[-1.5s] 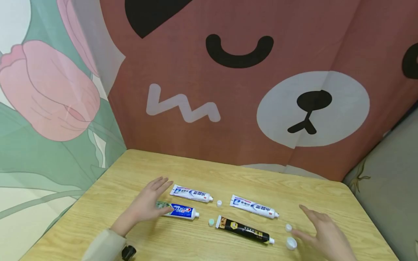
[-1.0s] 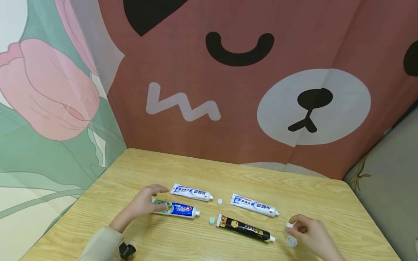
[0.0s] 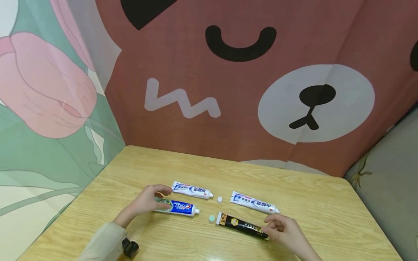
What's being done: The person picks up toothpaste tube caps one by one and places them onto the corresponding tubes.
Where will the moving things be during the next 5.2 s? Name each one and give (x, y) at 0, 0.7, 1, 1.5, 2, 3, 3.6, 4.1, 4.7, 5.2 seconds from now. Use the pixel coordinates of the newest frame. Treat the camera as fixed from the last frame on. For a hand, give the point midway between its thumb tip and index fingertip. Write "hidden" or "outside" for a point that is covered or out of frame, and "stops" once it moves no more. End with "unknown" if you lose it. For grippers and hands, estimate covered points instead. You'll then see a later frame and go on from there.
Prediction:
left hand: (173, 199) (174, 199) (174, 200) (174, 203) (176, 203) (181, 203) (180, 203) (180, 202) (181, 203) (181, 208)
right hand: (264, 226) (248, 226) (243, 227) (233, 223) (225, 220) (213, 216) (210, 219) (210, 222) (211, 218) (211, 217)

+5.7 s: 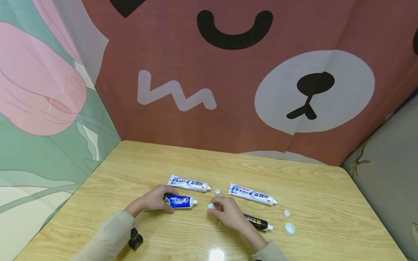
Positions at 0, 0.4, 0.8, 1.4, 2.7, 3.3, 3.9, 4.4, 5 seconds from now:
blue and green toothpaste tube: (173, 202) (172, 204) (174, 203) (177, 200) (181, 201) (181, 200) stops
left hand: (179, 204) (179, 208) (180, 205) (183, 201) (187, 203) (189, 203) (189, 203) (190, 203) (193, 201)
right hand: (209, 210) (210, 211) (210, 210) (209, 208) (210, 202) (211, 199) stops

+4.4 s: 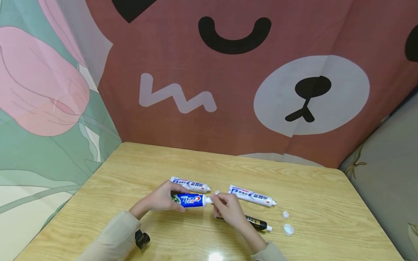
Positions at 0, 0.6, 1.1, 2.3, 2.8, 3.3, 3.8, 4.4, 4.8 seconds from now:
right hand: (213, 203) (214, 201) (213, 202) (213, 200) (212, 202) (213, 200) (214, 201) (213, 201) (216, 194)

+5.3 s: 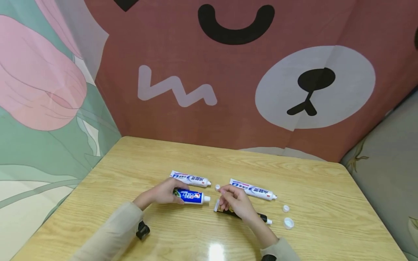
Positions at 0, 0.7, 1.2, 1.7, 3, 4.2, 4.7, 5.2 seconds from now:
left hand: (189, 198) (189, 198) (190, 184) (194, 161) (199, 149) (200, 174) (198, 180) (198, 183)
right hand: (221, 192) (222, 192) (224, 181) (222, 166) (217, 156) (220, 185) (218, 190) (217, 188)

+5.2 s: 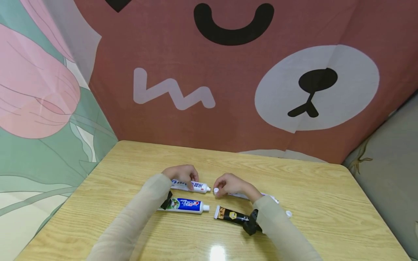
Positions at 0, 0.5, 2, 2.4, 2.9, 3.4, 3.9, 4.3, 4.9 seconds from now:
small white toothpaste cap: (216, 191) (219, 188) (219, 182) (218, 182) stops
left hand: (197, 188) (197, 189) (199, 180) (201, 180) stops
right hand: (217, 194) (219, 191) (219, 185) (218, 183) stops

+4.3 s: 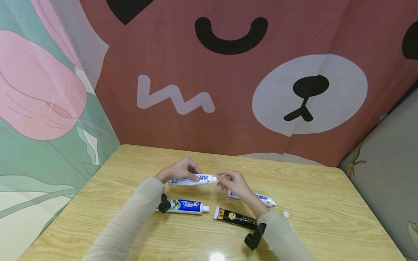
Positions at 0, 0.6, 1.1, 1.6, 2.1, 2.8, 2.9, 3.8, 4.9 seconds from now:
small white toothpaste cap: (216, 179) (216, 180) (216, 180) (214, 181) (215, 179) (213, 182) (212, 184) (212, 189) (212, 191)
left hand: (202, 179) (203, 179) (202, 180) (201, 181) (202, 179) (199, 181) (199, 182) (196, 181) (215, 189)
right hand: (218, 178) (218, 181) (218, 181) (216, 183) (217, 179) (213, 183) (213, 185) (216, 188) (244, 203)

